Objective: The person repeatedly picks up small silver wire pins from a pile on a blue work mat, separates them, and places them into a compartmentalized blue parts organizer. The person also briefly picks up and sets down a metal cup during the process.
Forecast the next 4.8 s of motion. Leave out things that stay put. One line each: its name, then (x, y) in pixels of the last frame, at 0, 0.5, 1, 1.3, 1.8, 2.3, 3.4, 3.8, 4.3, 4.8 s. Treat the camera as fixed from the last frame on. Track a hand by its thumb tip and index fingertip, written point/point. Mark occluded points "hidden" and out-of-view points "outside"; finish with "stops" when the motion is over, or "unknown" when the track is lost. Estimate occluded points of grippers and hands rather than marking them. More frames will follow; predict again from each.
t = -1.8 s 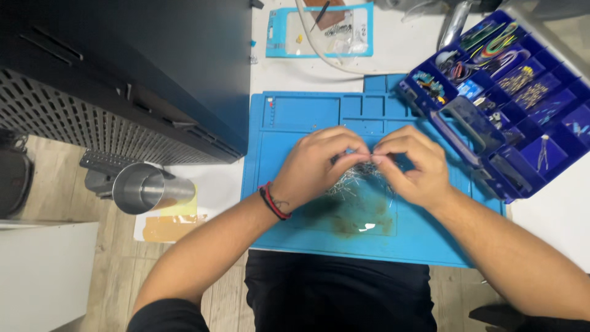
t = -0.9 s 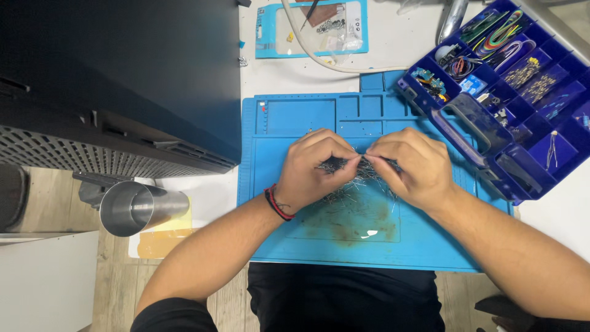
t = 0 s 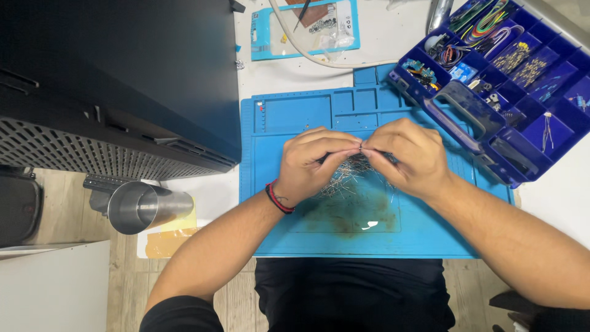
left hand: (356, 148)/(360, 147) (356, 147)/(352, 134) (356, 150)/(356, 150) (357, 150)/(363, 147) (355, 151)/(365, 150) (355, 151)/(365, 152) (356, 148)/(361, 146) stops

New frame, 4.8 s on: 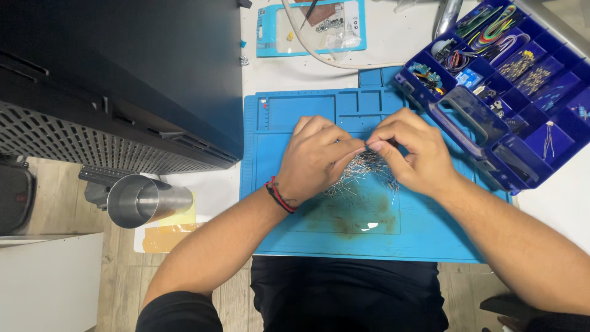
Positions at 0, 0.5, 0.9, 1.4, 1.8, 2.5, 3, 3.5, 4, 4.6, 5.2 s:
small silver wire pin: (366, 145) (375, 142) (367, 143) (367, 145) (383, 151) hidden hidden hidden hidden hidden hidden
small silver wire pin: hidden hidden hidden hidden hidden hidden hidden hidden (370, 158) (381, 150) hidden
left hand: (357, 147)/(364, 146) (357, 145)/(360, 145) (358, 148)/(363, 144) (360, 151)/(370, 147) (366, 156)/(367, 142) (367, 162)/(360, 164) (352, 165)/(366, 149) (359, 159)/(348, 163) (367, 157)/(362, 155) (366, 160)/(364, 153) (372, 168)/(366, 160)
right hand: (371, 139)/(370, 143) (389, 127)/(385, 133) (369, 142)/(369, 135) (369, 144)/(369, 144) (382, 146)/(386, 147) (586, 54)/outside (453, 117)/(455, 113) (393, 151)/(398, 147) (374, 162)/(376, 154) (388, 147)/(394, 154) outside

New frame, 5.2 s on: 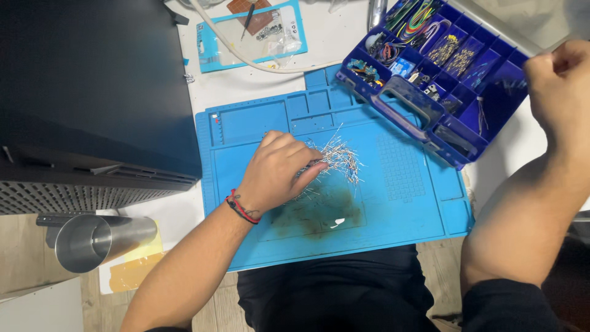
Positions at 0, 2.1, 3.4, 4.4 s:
left hand: (326, 167)/(319, 160) outside/(210, 241) (292, 157)/(293, 159) (293, 161)/(294, 160)
right hand: (541, 60)/(546, 76) outside/(278, 277) (295, 159)/(296, 154) (302, 158)/(305, 158)

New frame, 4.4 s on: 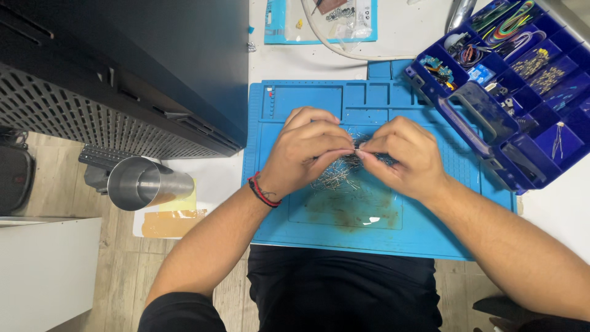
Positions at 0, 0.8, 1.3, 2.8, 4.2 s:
right hand: (359, 147)/(362, 149) (362, 152)/(366, 155) (367, 146)/(372, 142) (362, 156)/(366, 153) (490, 99)/(508, 97)

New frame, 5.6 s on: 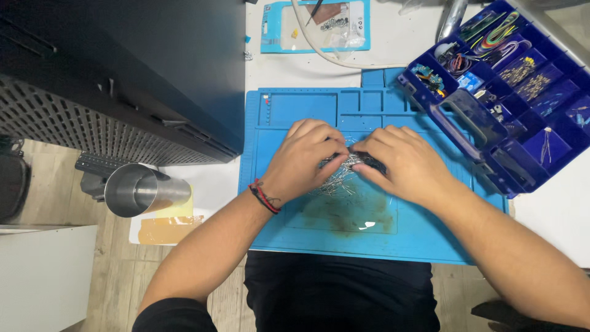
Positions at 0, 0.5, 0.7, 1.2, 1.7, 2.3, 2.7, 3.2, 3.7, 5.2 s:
small silver wire pin: hidden (358, 155) (358, 155) (355, 163) (351, 161) (356, 167) (357, 162) (356, 164) (357, 165) (376, 145)
left hand: (344, 159)/(343, 155) (351, 160)/(352, 151) (350, 156)/(352, 153) (349, 163)/(348, 164) (343, 163)/(342, 165) (350, 168)/(351, 171) (350, 163)/(349, 167) (350, 164)/(351, 169) (349, 164)/(349, 168) (371, 143)/(377, 141)
right hand: (356, 168)/(357, 151) (361, 155)/(362, 153) (365, 155)/(365, 153) (359, 160)/(362, 159) (371, 158)/(372, 154) (361, 164)/(362, 164) (365, 159)/(366, 158) (363, 162)/(364, 159) (365, 160)/(368, 161) (381, 143)/(381, 142)

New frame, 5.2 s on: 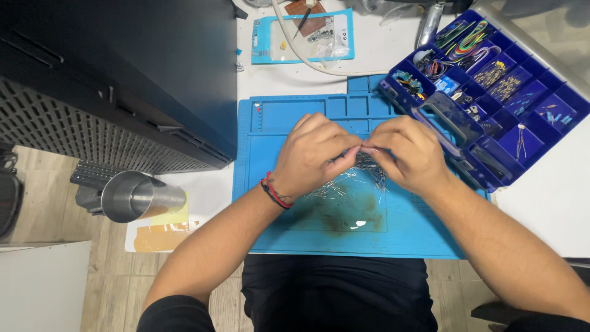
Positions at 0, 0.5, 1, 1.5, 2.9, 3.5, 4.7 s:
left hand: (356, 144)/(362, 141) (349, 147)/(352, 146) (349, 147)/(353, 144) (352, 150)/(358, 145) (329, 168)/(325, 156) (335, 143)/(337, 144) (348, 153)/(353, 141)
right hand: (365, 144)/(366, 143) (363, 145)/(363, 144) (366, 145)/(366, 139) (365, 142)/(363, 145) (372, 158)/(369, 140) (349, 168)/(353, 152) (356, 149)/(361, 150)

